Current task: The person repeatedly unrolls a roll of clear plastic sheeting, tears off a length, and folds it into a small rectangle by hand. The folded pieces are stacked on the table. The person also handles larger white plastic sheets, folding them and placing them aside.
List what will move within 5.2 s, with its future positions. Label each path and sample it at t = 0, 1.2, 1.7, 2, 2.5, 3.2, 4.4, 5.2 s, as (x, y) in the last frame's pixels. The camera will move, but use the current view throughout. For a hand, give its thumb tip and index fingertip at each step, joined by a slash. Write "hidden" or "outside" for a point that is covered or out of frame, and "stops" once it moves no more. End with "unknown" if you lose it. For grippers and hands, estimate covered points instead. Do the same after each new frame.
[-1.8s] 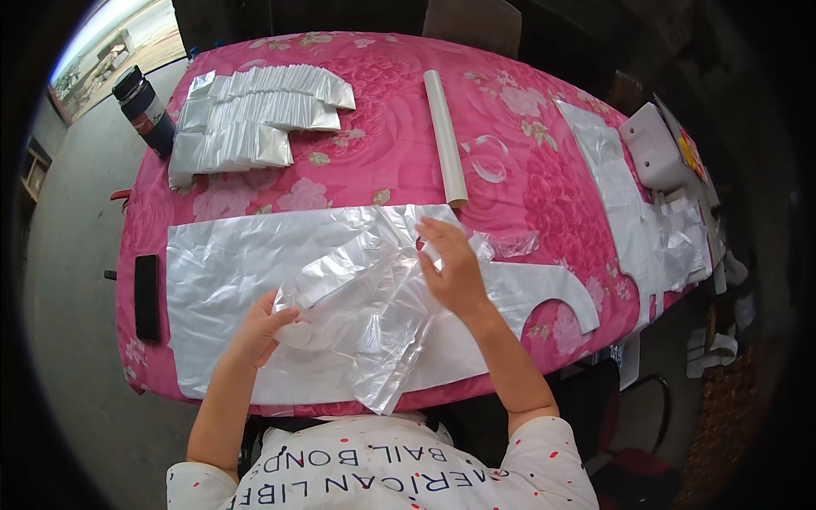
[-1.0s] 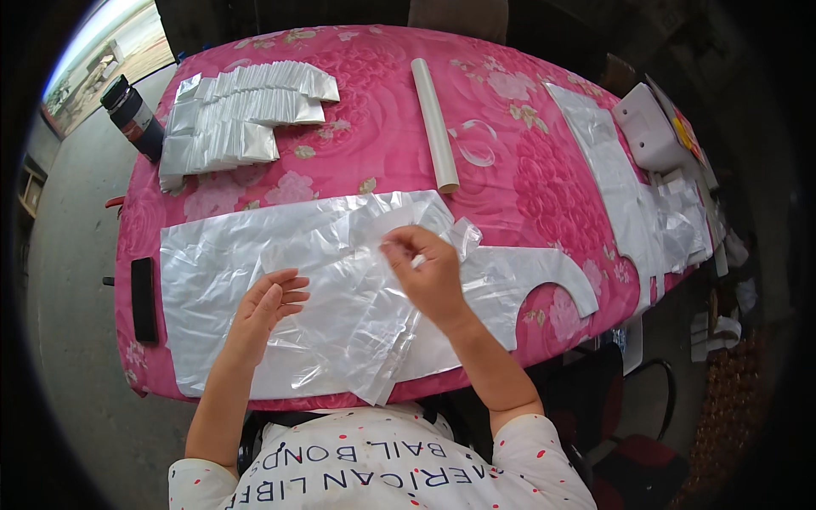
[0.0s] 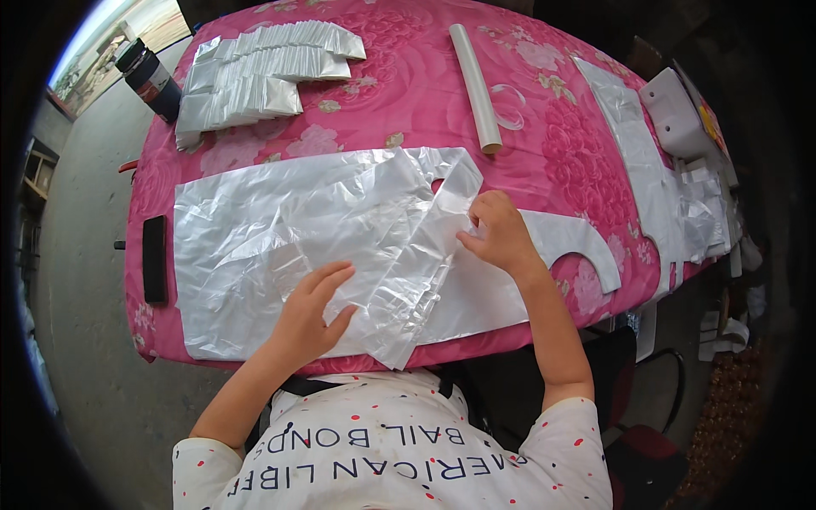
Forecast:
large translucent white plastic sheet with long straps: (357, 252) (376, 248) (372, 246) (368, 245) (399, 237) (388, 238) (402, 231) (394, 237)
left hand: (347, 305)/(349, 268) (419, 272)/(399, 256) (426, 294)/(403, 256) (422, 320)/(410, 297) (503, 281)/(497, 245) (440, 249)/(440, 220) (438, 251)/(444, 213) (437, 255)/(436, 207)
right hand: (464, 235)/(477, 222) (453, 251)/(454, 237) (494, 136)/(496, 122) (481, 193)/(481, 159) (476, 216)/(471, 195) (580, 156)/(565, 147) (475, 167)/(484, 134) (507, 171)/(517, 145)

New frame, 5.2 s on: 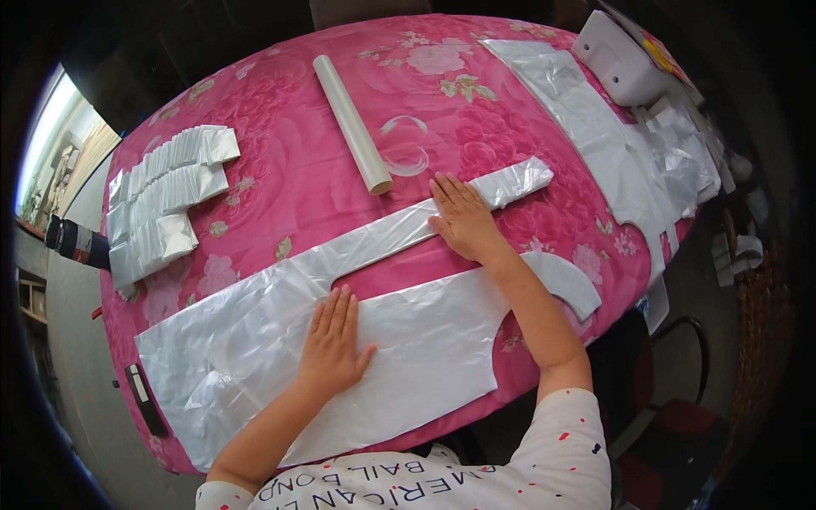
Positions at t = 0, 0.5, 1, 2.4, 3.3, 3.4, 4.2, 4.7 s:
large translucent white plastic sheet with long straps: (321, 342) (324, 339) (310, 344) (231, 398) (313, 352) (314, 348) (321, 341) (326, 341)
left hand: (370, 346)/(353, 298) (371, 347)/(353, 297) (387, 367)/(374, 318) (274, 464)/(286, 457) (346, 317)/(340, 279) (349, 314)/(341, 274) (354, 308)/(336, 258) unknown
right hand: (429, 219)/(435, 181) (503, 178)/(514, 154) (504, 192)/(520, 160) (269, 430)/(241, 417) (520, 159)/(512, 154) (521, 159)/(513, 155) (496, 176)/(509, 151) (417, 247)/(410, 205)

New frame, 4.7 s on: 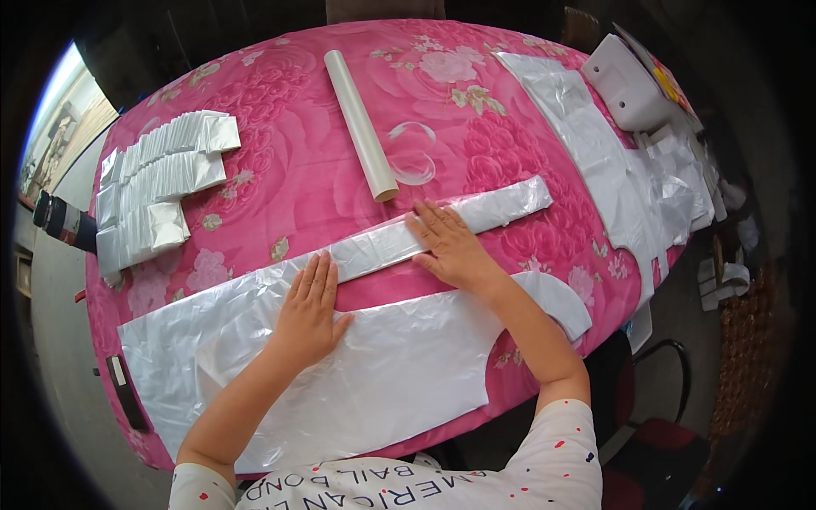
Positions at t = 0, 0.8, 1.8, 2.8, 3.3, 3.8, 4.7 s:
large translucent white plastic sheet with long straps: (316, 347) (318, 348) (272, 364) (250, 376) (261, 371) (293, 351) (286, 357)
right hand: (414, 257)/(410, 214) (523, 204)/(525, 189) (388, 341)/(378, 318) (271, 435)/(272, 417) (517, 219)/(508, 193) (546, 192)/(541, 181) (531, 191)/(537, 173)

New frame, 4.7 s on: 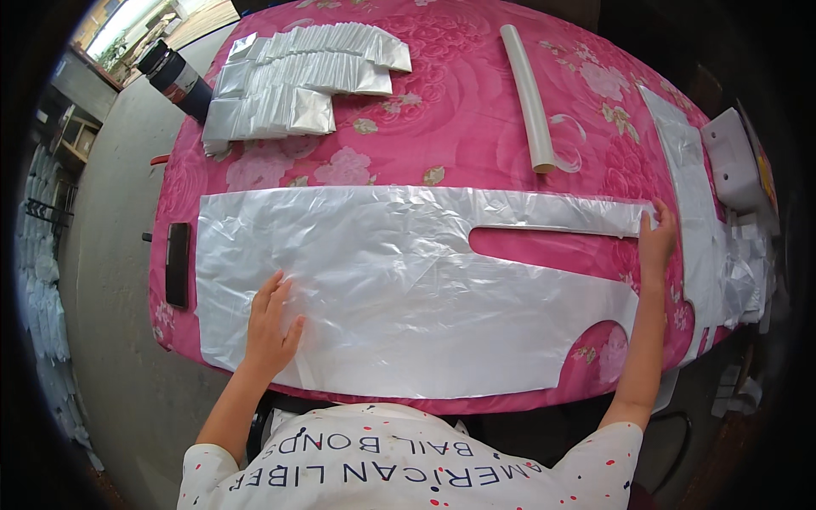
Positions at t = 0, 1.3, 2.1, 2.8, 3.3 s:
large translucent white plastic sheet with long straps: (398, 278) (392, 284) (416, 277) (418, 274) (400, 282)
left hand: (302, 319)/(289, 281) (400, 320)/(409, 299) (440, 254)/(449, 210) (438, 255)/(446, 207) unknown
right hand: (646, 217)/(655, 204) (568, 285)/(555, 283) (641, 217)/(638, 205) (649, 226)/(645, 227) (658, 211)/(655, 215)

